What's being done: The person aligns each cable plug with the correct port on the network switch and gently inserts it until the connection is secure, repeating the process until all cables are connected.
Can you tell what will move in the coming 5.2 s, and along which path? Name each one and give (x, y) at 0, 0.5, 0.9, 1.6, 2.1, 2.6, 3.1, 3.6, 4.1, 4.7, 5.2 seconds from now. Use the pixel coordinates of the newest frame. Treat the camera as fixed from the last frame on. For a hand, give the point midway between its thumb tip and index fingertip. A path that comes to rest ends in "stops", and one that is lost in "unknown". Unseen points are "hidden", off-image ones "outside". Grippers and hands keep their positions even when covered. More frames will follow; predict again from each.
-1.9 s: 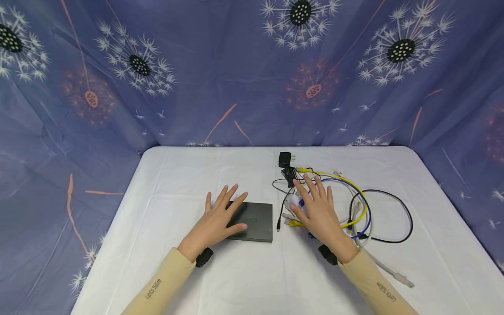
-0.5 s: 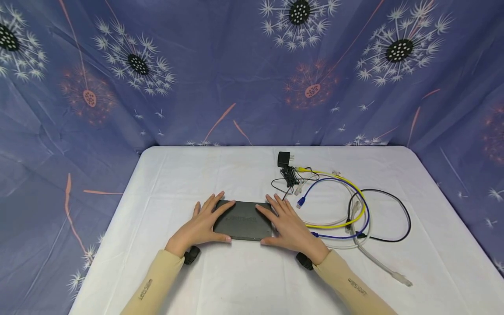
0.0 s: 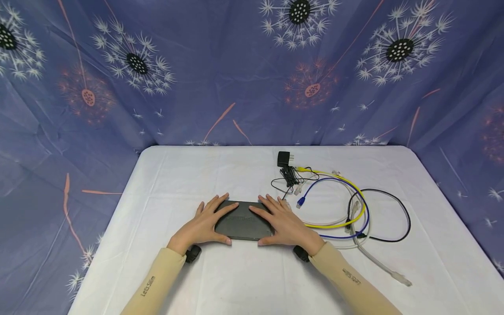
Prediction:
dark gray network switch: (243, 220) (243, 220) (244, 219) (250, 214) (256, 203) (257, 195) (257, 190) (255, 187) (252, 188) (249, 188) (247, 189)
left hand: (238, 224) (240, 224) (241, 223) (245, 219) (246, 208) (238, 193) (241, 189) (251, 189) (248, 182) (244, 181) (241, 179)
right hand: (258, 225) (257, 226) (257, 225) (266, 222) (272, 214) (271, 210) (270, 205) (267, 203) (262, 207) (259, 213) (258, 216)

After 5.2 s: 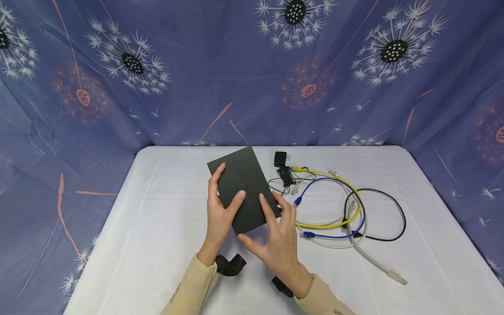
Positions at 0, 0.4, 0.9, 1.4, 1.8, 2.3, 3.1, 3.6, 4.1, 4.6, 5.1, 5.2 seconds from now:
dark gray network switch: (243, 189) (242, 190) (239, 192) (234, 196) (232, 201) (232, 204) (234, 210) (234, 214) (237, 217) (239, 222) (239, 225) (240, 226)
left hand: (238, 179) (237, 177) (236, 180) (231, 184) (231, 189) (231, 193) (233, 198) (233, 201) (237, 204) (239, 207) stops
right hand: (254, 216) (251, 219) (255, 222) (289, 202) (291, 206) (285, 212) (280, 220) (282, 216) (285, 205) (290, 197) (300, 193) (299, 192)

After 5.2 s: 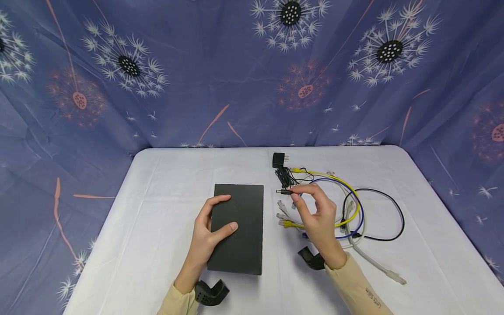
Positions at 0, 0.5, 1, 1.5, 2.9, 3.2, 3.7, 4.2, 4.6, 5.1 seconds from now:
dark gray network switch: (238, 227) (240, 229) (242, 231) (245, 235) (248, 237) (248, 236) (244, 232) (243, 231) (241, 231) (238, 231)
left hand: (238, 211) (240, 212) (243, 213) (246, 216) (252, 219) (252, 219) (247, 215) (245, 215) (243, 215) (239, 215)
right hand: (297, 193) (289, 195) (286, 197) (286, 198) (289, 203) (288, 202) (300, 195) (311, 202) (318, 214) (325, 227)

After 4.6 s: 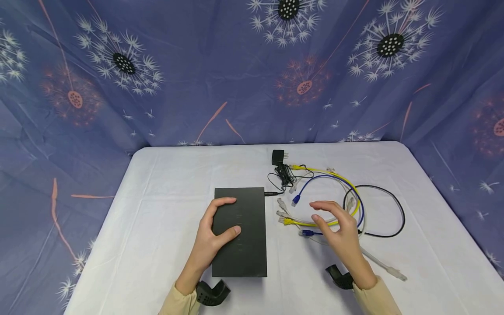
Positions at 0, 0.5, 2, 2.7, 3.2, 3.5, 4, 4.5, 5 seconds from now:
right hand: (318, 213) (325, 225) (317, 236) (321, 228) (320, 215) (318, 208) (311, 205) (293, 208) (285, 210)

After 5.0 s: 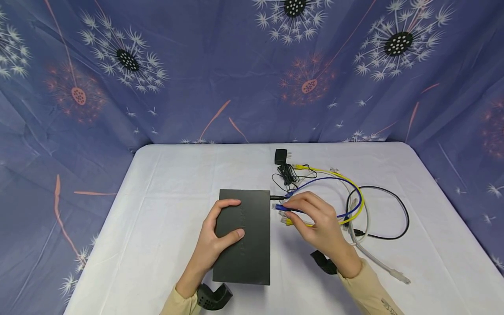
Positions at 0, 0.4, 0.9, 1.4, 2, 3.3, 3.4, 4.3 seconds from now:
dark gray network switch: (243, 235) (244, 236) (245, 236) (248, 237) (249, 238) (237, 220) stops
blue ethernet cable: (359, 192) (358, 189) (358, 189) (358, 189) (357, 190) (341, 166) stops
left hand: (246, 217) (247, 217) (249, 218) (252, 218) (254, 219) (238, 204) (237, 204) (233, 204)
right hand: (288, 211) (287, 211) (287, 211) (288, 211) (287, 210) (306, 206) (307, 207) (308, 217)

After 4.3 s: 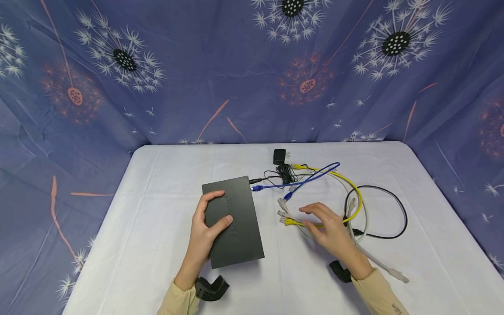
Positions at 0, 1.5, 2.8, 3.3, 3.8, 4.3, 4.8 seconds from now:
dark gray network switch: (232, 220) (233, 223) (234, 224) (235, 224) (237, 226) (241, 229) (243, 230)
white ethernet cable: (347, 198) (346, 197) (343, 196) (337, 191) (328, 193) (316, 192) (314, 193)
left hand: (232, 205) (233, 208) (234, 208) (235, 209) (238, 210) (242, 212) (245, 213)
right hand: (306, 217) (299, 221) (312, 213) (314, 210) (305, 211) (294, 210) (289, 208)

